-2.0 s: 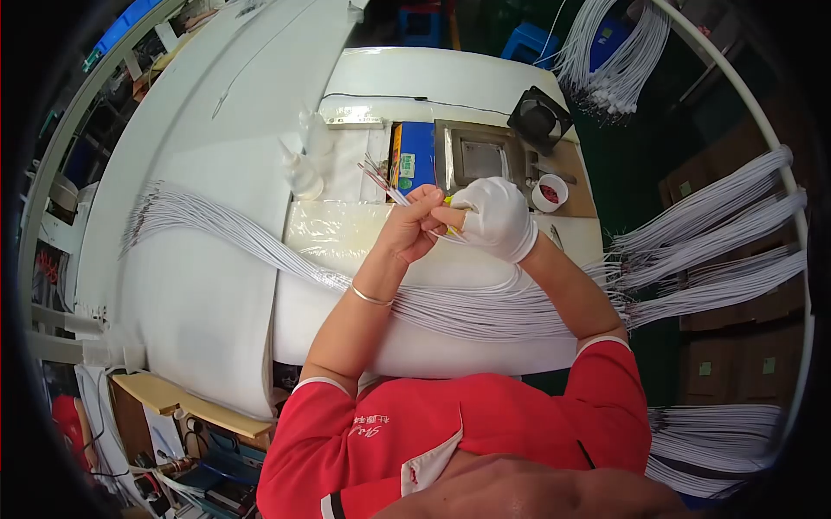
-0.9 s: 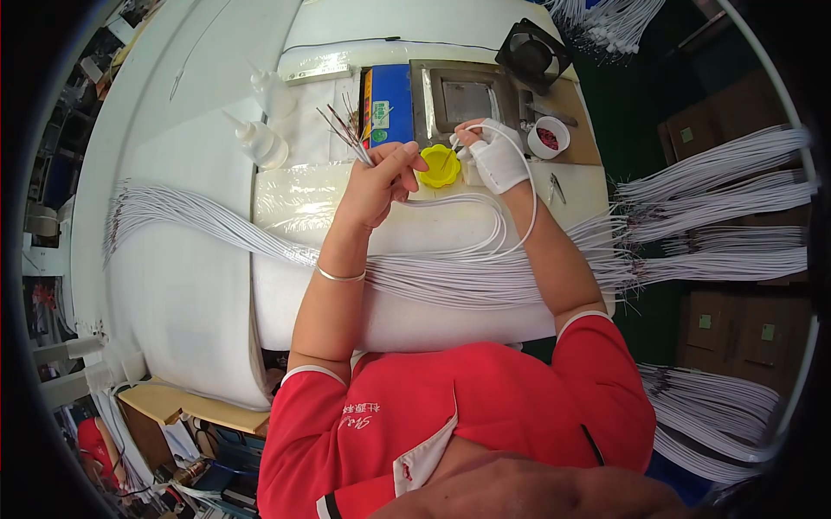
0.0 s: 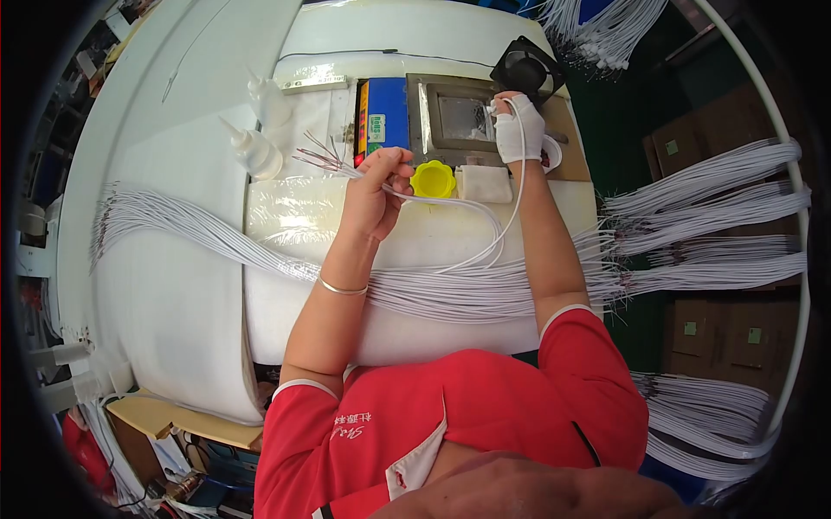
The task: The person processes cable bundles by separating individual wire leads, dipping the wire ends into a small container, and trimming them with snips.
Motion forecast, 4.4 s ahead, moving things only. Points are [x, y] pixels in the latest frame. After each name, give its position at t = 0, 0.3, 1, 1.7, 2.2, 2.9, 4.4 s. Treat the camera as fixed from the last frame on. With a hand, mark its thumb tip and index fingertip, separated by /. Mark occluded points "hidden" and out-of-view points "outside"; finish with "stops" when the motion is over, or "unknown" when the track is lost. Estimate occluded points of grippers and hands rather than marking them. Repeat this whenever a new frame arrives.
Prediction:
small bunch of white cables: [356, 174] [356, 173] [366, 149] [363, 190] [352, 184] [376, 184] [401, 193]
single white cable: [523, 140] [521, 141] [609, 186] hidden hidden hidden hidden
single white cable: hidden hidden hidden hidden [420, 174] [486, 124] [490, 134]
left hand: [391, 151]/[403, 154] [390, 150]/[403, 152] [385, 149]/[394, 147] [403, 160]/[409, 154] [391, 160]/[382, 147] [422, 169]/[425, 170] [451, 190]/[454, 191]
right hand: [499, 101]/[499, 99] [499, 102]/[499, 100] [640, 195]/[643, 188] [429, 189]/[433, 176] [435, 196]/[444, 191] [448, 164]/[452, 152] [458, 150]/[459, 152]

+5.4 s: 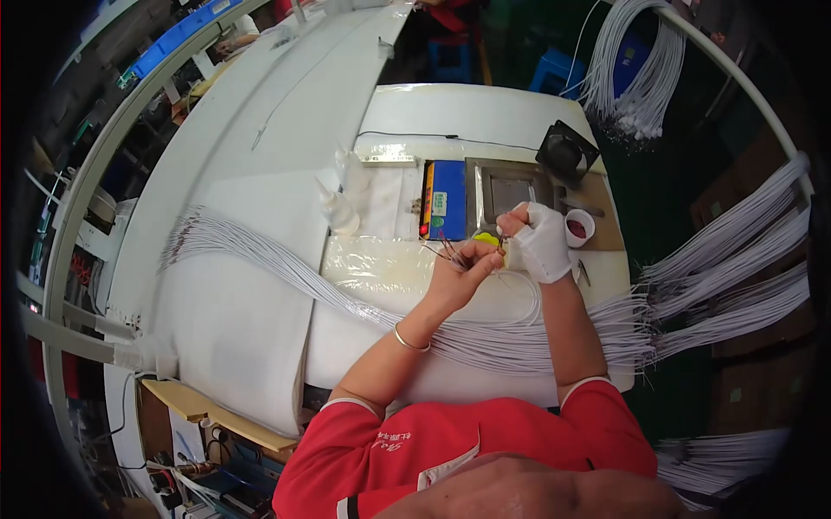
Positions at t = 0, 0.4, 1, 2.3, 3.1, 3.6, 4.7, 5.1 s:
small bunch of white cables: [458, 263] [462, 267] [436, 244] [429, 243] [425, 230] [410, 255] [420, 223] [429, 234]
single white cable: [526, 208] [526, 209] [499, 276] [628, 212] [580, 220] [556, 229] [587, 222] [588, 214]
left hand: [496, 257]/[496, 255] [501, 271]/[500, 266] [478, 241]/[480, 245] [448, 225]/[468, 240] [425, 237]/[440, 242] [413, 270]/[420, 272] [427, 219]/[434, 227] [430, 225]/[437, 233]
right hand: [498, 221]/[502, 223] [514, 206]/[524, 221] [588, 205]/[592, 194] [618, 185]/[606, 178] [538, 202]/[534, 204] [506, 220]/[504, 223] [549, 201]/[544, 202] [558, 196]/[552, 193]

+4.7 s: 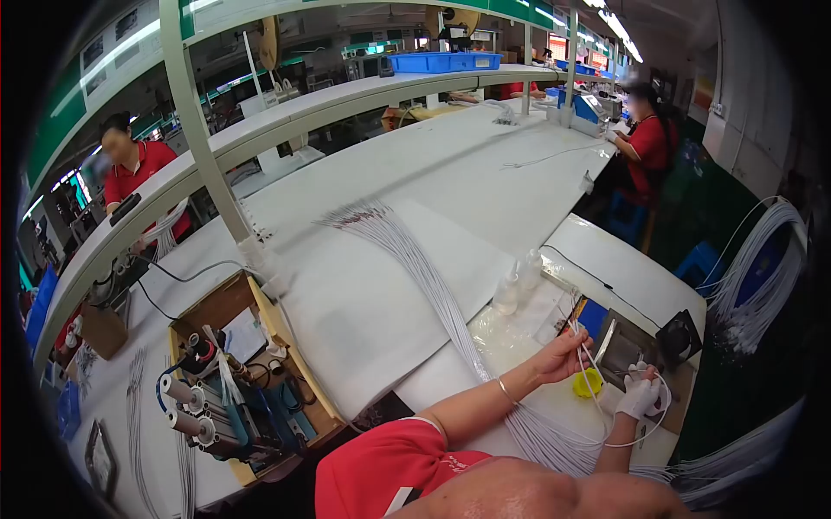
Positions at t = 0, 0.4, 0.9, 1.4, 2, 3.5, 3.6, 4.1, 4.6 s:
small bunch of white cables: [576, 332] [575, 343] [571, 344] [564, 337] [572, 344] [572, 346] [575, 351] [577, 357] [579, 362]
single white cable: [669, 393] [672, 388] [680, 380] [686, 369] [661, 379] [695, 429] [682, 423] [641, 418] [608, 410]
left hand: [582, 332]/[583, 340] [580, 338]/[581, 345] [577, 338]/[577, 345] [576, 339]/[577, 344] [590, 354]/[588, 355] [589, 359]/[586, 360] [593, 361]/[589, 363] [598, 370]/[598, 374] [602, 375]/[599, 381]
right hand: [653, 366]/[649, 366] [660, 365]/[657, 362] [665, 357]/[661, 354] [670, 339]/[670, 336] [651, 343]/[651, 344] [693, 407]/[692, 407] [684, 397]/[682, 395] [640, 398]/[645, 392] [591, 408]/[594, 401]

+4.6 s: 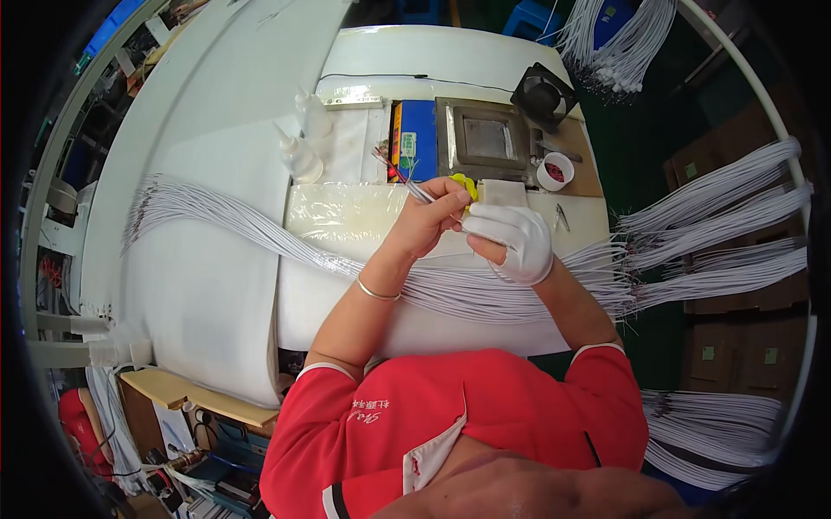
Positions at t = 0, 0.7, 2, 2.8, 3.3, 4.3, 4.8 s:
small bunch of white cables: [421, 193] [427, 204] [437, 207] [413, 189] [399, 181] stops
single white cable: [500, 234] [516, 231] [506, 220] [519, 185] [501, 189] [516, 165] [514, 144]
left hand: [463, 193]/[465, 201] [467, 200]/[465, 196] [470, 208]/[473, 210] [458, 187]/[454, 194] [439, 183]/[434, 197] stops
right hand: [476, 242]/[473, 235] [490, 218]/[491, 209] [482, 203]/[488, 195] [495, 170]/[497, 164] [478, 178]/[479, 173] [490, 150]/[493, 146] [495, 123]/[498, 120]

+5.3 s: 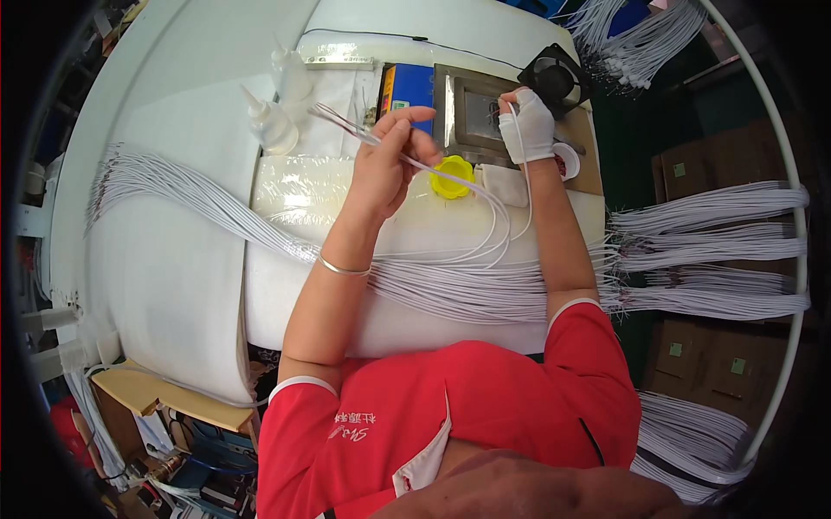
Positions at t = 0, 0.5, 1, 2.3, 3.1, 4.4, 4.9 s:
small bunch of white cables: [371, 138] [395, 138] [375, 137] [372, 138] [398, 167] [395, 168] [383, 169]
single white cable: [517, 127] [502, 133] [500, 132] [558, 124] [499, 243] [485, 239] [477, 214]
left hand: [410, 116]/[430, 118] [424, 136]/[448, 142] [409, 135]/[428, 138] [410, 134]/[426, 142] [455, 172]/[458, 179] [450, 165]/[453, 177] [442, 162]/[438, 170]
right hand: [503, 100]/[507, 99] [492, 106]/[494, 104] [486, 108]/[490, 106] [520, 93]/[529, 94] [471, 204]/[476, 203] [459, 205]/[466, 204] [496, 239]/[503, 232]

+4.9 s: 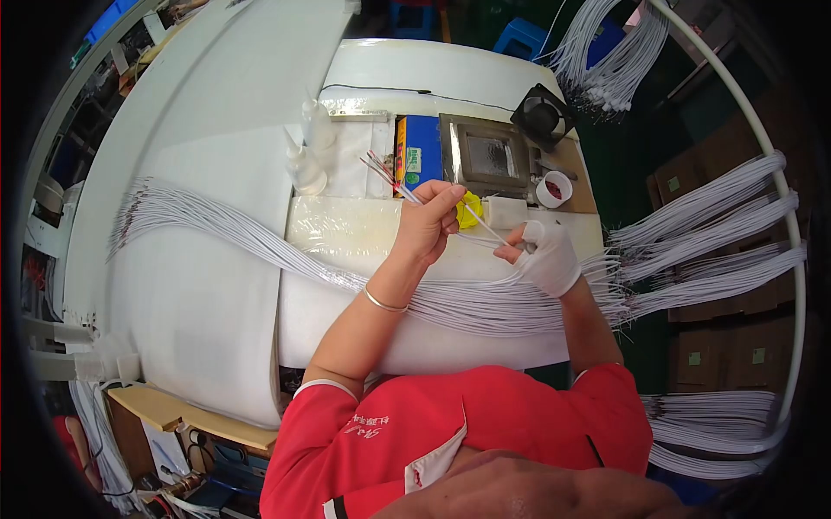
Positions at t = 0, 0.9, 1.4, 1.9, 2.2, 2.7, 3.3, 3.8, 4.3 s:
small bunch of white cables: [410, 197] [415, 199] [420, 200] [428, 205] [457, 218] [471, 236] [455, 243] [456, 246] [458, 251]
single white cable: [488, 228] [478, 238] [482, 238] [488, 254] [501, 272] [502, 291] [513, 284] [508, 275] [502, 268]
small metal snips: hidden [561, 233] [561, 233] [561, 233] [561, 233] [561, 233] [560, 232] [524, 255] [521, 259]
left hand: [457, 188]/[454, 195] [461, 192]/[457, 199] [464, 193]/[467, 196] [472, 196]/[479, 199] [497, 222]/[503, 225] [511, 241]/[510, 242] [496, 245]/[497, 243] [499, 250]/[502, 239] [503, 256]/[506, 240]
right hand: [506, 248]/[511, 243] [482, 263]/[481, 272] [485, 264]/[490, 271] [486, 277]/[491, 280] [493, 293]/[499, 294] [504, 316]/[507, 313] [557, 240]/[567, 232] [526, 259]/[534, 248] [518, 262]/[530, 253]

